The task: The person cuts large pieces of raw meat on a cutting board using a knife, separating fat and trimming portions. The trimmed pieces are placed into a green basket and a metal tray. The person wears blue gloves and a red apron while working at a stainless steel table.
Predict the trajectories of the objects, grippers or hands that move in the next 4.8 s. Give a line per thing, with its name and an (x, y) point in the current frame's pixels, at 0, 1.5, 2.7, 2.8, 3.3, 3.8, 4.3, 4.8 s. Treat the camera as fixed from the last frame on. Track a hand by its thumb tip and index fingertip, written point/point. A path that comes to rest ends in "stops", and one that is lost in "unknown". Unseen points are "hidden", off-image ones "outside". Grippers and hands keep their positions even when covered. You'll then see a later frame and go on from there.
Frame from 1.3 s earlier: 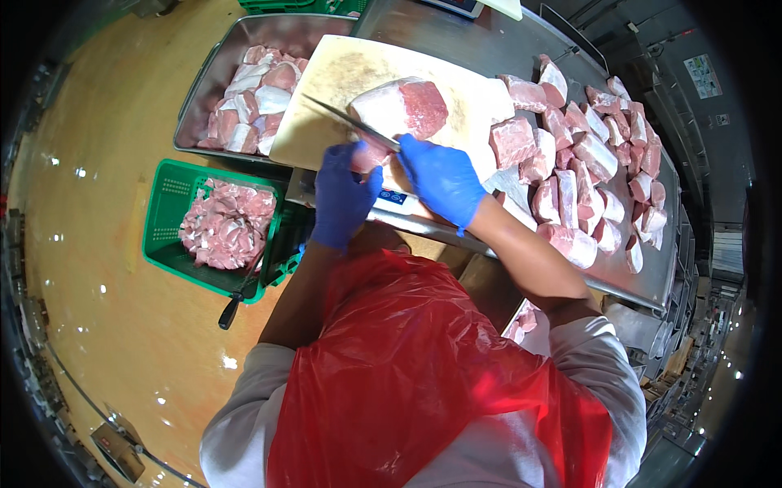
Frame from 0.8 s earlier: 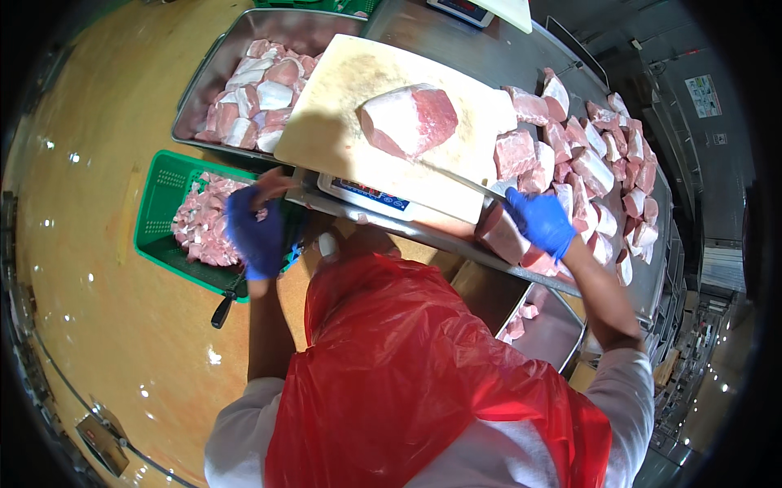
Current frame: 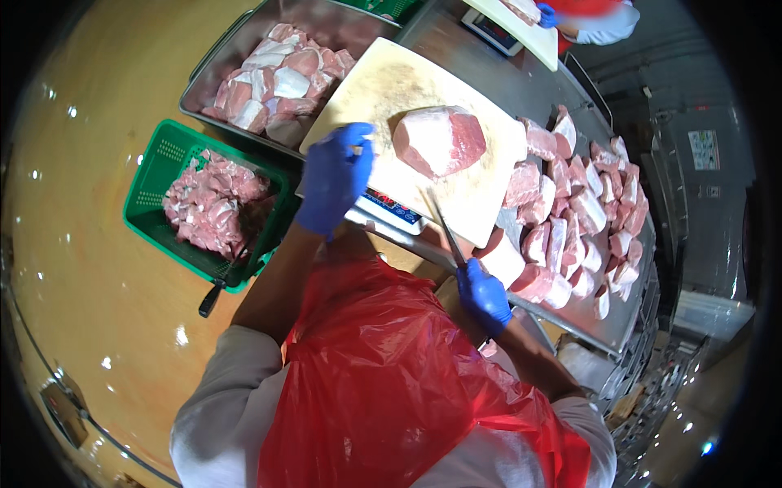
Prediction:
black-handled knife: (456, 253) (432, 190) (509, 163) (503, 171) (547, 147) (511, 179) (496, 191) (454, 181)
rounded pork chunk with fat cap: (439, 142) (439, 142) (439, 142) (439, 142) (439, 142) (450, 145) (452, 141) (458, 143)
left hand: (374, 145)/(371, 128) (373, 134)/(372, 128) (364, 98)/(339, 81) (367, 90)/(351, 71) (360, 153)/(358, 146) (427, 139)/(401, 111) (412, 86)/(406, 54) (449, 143)/(461, 136)
right hand: (458, 269)/(469, 268) (439, 218)/(447, 206) (508, 152)/(492, 148) (505, 160)/(489, 158) (542, 145)/(529, 138) (511, 172)/(495, 169) (489, 206)/(481, 206) (461, 196)/(463, 187)

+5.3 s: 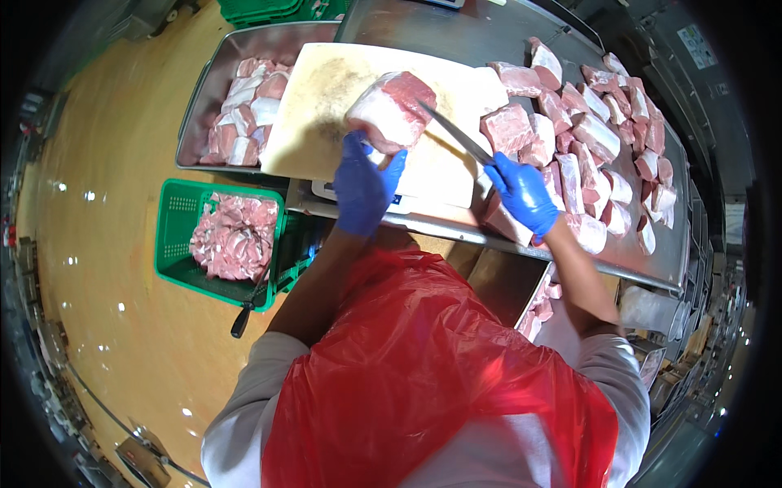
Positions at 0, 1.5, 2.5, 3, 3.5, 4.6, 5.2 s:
black-handled knife: (479, 154) (448, 79) (466, 151) (391, 150) (515, 138) (424, 133) (414, 132)
left hand: (390, 149)/(361, 140) (368, 119)/(365, 102) (372, 152)/(366, 148) (363, 161)/(358, 166) (232, 203)/(213, 189) (321, 162)/(319, 148) (360, 181)/(351, 158)
right hand: (488, 172)/(495, 167) (441, 83)/(433, 91) (482, 173)/(489, 169) (407, 162)/(410, 151) (510, 157)/(508, 163) (423, 148)/(423, 162) (418, 150)/(426, 151)

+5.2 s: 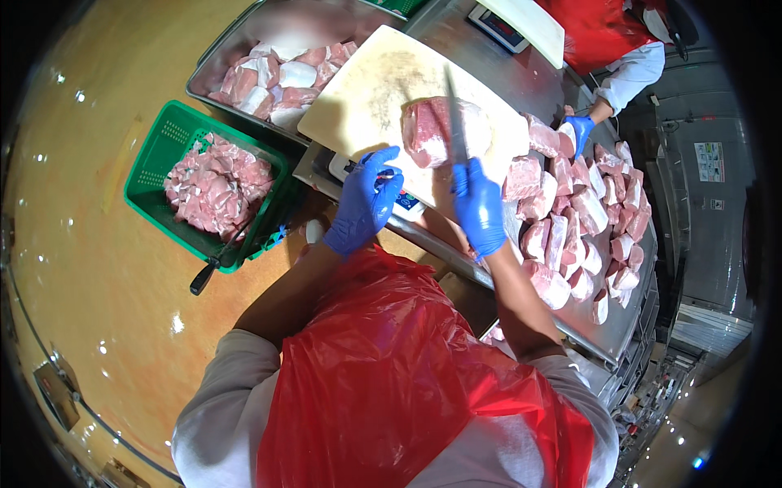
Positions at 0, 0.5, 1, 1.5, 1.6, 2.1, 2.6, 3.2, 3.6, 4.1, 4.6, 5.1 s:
black-handled knife: (459, 151) (472, 233) (421, 139) (497, 220) (494, 211) (462, 193) (480, 213) (465, 175) (500, 189) (452, 227) (498, 111) (556, 261)
rounded pork chunk with fat cap: (442, 132) (442, 132) (442, 132) (442, 132) (442, 132) (442, 132) (442, 132) (442, 132) (442, 132) (442, 132) (436, 106) hidden
thin pink meat slice: hidden hidden (405, 154) (383, 156) (383, 156) (383, 156) (353, 155) hidden hidden hidden hidden hidden
left hand: (395, 176)/(394, 151) (354, 147)/(353, 140) (403, 157)/(399, 163) (331, 155)/(327, 153) (286, 153)/(282, 149) (272, 137)/(266, 118) (345, 163)/(346, 149) (226, 158)/(222, 146) (408, 191)/(414, 171) (205, 147)/(194, 129) (253, 163)/(253, 156) (484, 282)/(512, 262)
right hand: (457, 168)/(462, 172) (485, 255)/(488, 251) (428, 169)/(435, 162) (516, 241)/(519, 235) (503, 236)/(510, 232) (469, 212)/(476, 211) (498, 228)/(496, 220) (480, 183)/(478, 176) (511, 207)/(512, 203) (471, 239)/(472, 234) (501, 104)/(485, 100) (550, 265)/(539, 267)

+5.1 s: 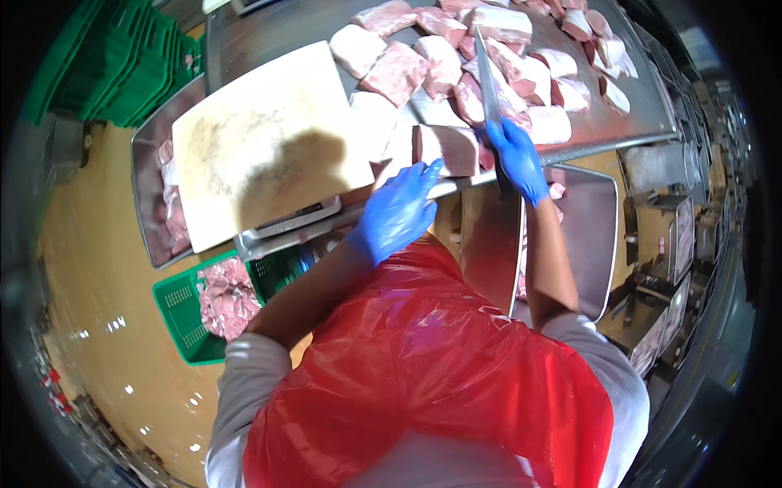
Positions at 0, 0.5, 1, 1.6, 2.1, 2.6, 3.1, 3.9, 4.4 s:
black-handled knife: (492, 112) (523, 224) (516, 166) (323, 168) (260, 197) (317, 204) (245, 195) (287, 149) (259, 176)
oblong fat-covered pork loin piece: (446, 150) (450, 148) (305, 131) (245, 167) (245, 167) (245, 167) (245, 167) (254, 157) (247, 161)
left hand: (432, 206)/(438, 164) (462, 158)/(463, 110) (320, 123)/(295, 88) (204, 276)/(198, 266) (233, 216)/(224, 206) (233, 218)/(229, 219) (243, 210)/(238, 214) (234, 153)/(225, 137) (254, 199)/(247, 205)
right hand: (488, 124)/(484, 132) (517, 228)/(505, 233) (511, 174)/(502, 178) (338, 190)/(340, 177) (278, 215)/(274, 206) (341, 219)/(341, 208) (278, 213)/(274, 199) (280, 160)/(289, 155) (273, 187)/(283, 177)

